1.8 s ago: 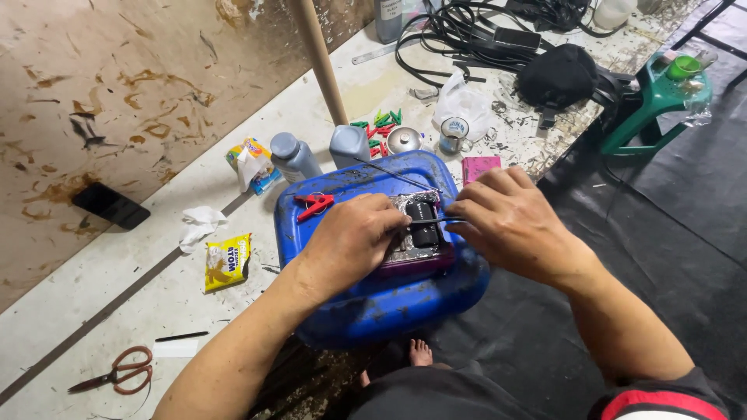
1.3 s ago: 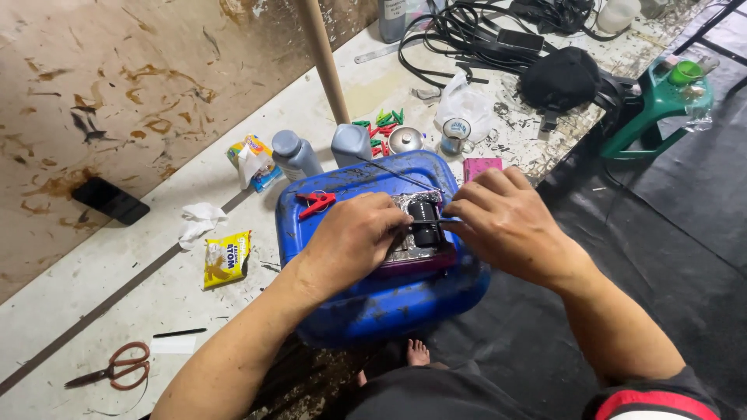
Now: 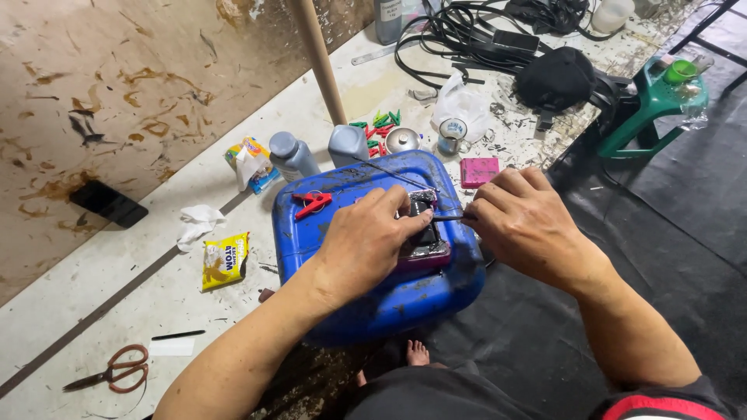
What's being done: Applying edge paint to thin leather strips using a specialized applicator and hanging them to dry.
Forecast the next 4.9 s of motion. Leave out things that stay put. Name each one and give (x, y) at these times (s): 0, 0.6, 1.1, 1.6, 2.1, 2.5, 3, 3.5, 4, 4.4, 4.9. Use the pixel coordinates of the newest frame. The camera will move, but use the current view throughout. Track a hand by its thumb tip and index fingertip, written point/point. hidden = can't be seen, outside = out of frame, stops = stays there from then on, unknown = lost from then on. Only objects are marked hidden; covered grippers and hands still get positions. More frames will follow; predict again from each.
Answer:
thin black leather strip: (449, 218) (469, 228) (428, 338) outside outside outside outside outside outside outside outside
left hand: (406, 222)/(427, 220) (440, 251)/(428, 261) (416, 337)/(405, 368) outside outside outside outside unknown
right hand: (470, 212)/(478, 214) (487, 230)/(502, 228) (433, 336)/(458, 346) outside outside outside outside outside outside outside outside

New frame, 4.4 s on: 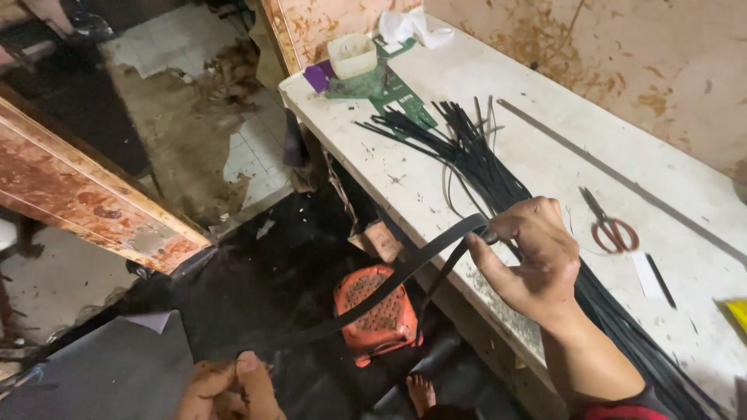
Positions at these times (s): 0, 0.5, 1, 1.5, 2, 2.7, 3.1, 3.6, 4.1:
thin black leather strip: (432, 249) (457, 127) (463, 45) outside outside outside outside outside outside
left hand: (245, 350)/(231, 374) (286, 241)/(294, 279) (305, 165)/(304, 176) (311, 44)/(317, 63) outside outside outside outside outside
right hand: (470, 235)/(490, 243) (484, 99)/(494, 101) (497, 13)/(518, 22) outside outside outside outside outside outside

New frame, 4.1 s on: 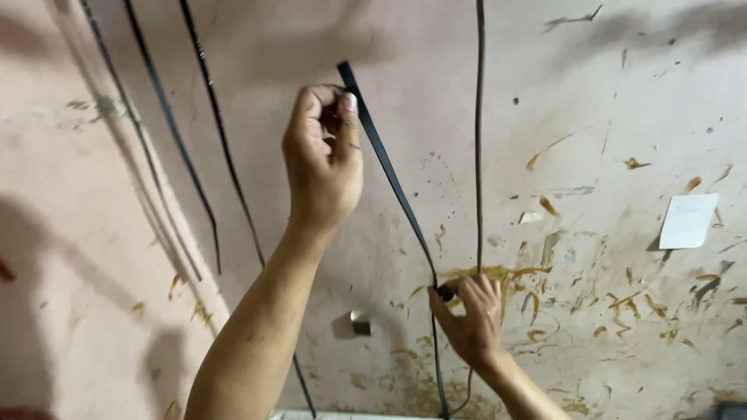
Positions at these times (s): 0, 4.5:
thin black leather strip: (420, 237) (301, 212)
left hand: (349, 102)/(350, 112) (275, 104)/(286, 59)
right hand: (433, 291)/(442, 297) (235, 32)/(244, 8)

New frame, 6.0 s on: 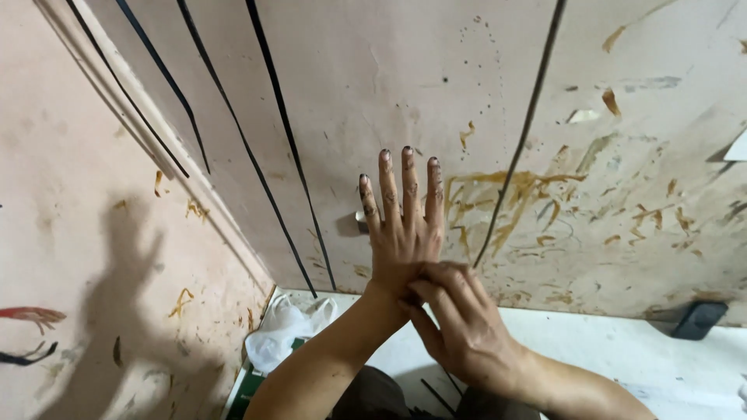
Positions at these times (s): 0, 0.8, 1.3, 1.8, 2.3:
left hand: (441, 192)/(436, 159) (430, 289)/(436, 250) (426, 324)/(424, 322) (385, 333)/(384, 335) (353, 369)/(357, 367)
right hand: (405, 300)/(414, 286) (450, 384)/(451, 379) outside/(457, 389) outside/(465, 402) outside/(465, 394)

